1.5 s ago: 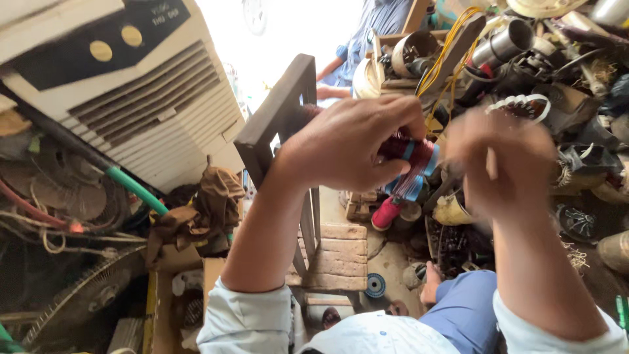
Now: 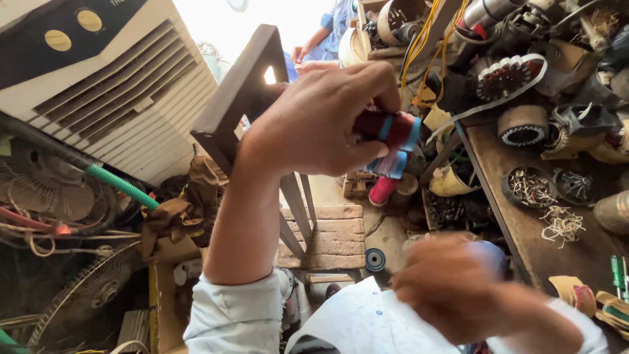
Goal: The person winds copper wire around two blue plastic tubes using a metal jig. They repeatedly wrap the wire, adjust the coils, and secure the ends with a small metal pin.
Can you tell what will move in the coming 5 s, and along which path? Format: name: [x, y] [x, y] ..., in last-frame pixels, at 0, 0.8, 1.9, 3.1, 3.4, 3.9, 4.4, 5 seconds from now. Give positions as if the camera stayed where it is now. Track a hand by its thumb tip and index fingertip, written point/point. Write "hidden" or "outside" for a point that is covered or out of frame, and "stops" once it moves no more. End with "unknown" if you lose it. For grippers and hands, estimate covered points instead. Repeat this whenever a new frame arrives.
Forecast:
copper winding wire: [395, 131] [400, 126] [406, 132] [405, 149] [394, 156] [396, 154] [389, 154] [340, 192]
left hand: [380, 136]/[386, 102] [379, 143]/[381, 100] [376, 149]/[381, 111] [400, 173]/[424, 114] [392, 190]/[410, 140] [395, 183]/[423, 118] [387, 187]/[404, 138] [346, 220]/[374, 189]
right hand: [410, 278]/[412, 280] [448, 125]/[453, 139] [480, 123]/[467, 136] [426, 135]/[419, 136] [361, 222]/[358, 227] [428, 177]/[422, 182] [417, 162]/[417, 159] [376, 205]/[368, 196]

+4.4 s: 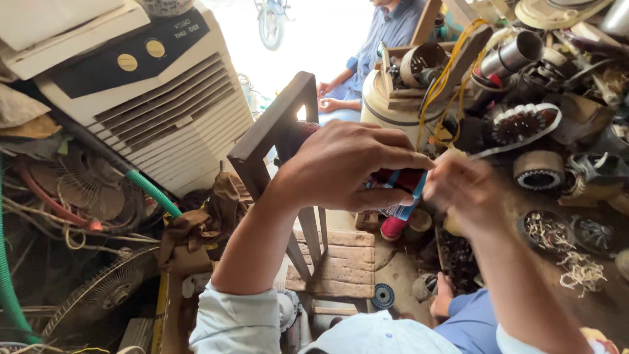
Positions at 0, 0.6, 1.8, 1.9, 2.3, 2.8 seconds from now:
copper winding wire: [408, 180] [361, 211] [289, 177] [288, 174] [282, 173] [280, 174]
left hand: [407, 206]/[424, 164] [369, 230]/[395, 204] [387, 264]/[363, 214] [375, 231]/[352, 219] [351, 228]/[340, 222] [327, 228]/[322, 231]
right hand: [433, 190]/[433, 189] [391, 229]/[384, 221] [339, 240]/[346, 232] [343, 241]/[345, 229] [336, 236]/[339, 229] [334, 236]/[337, 234]

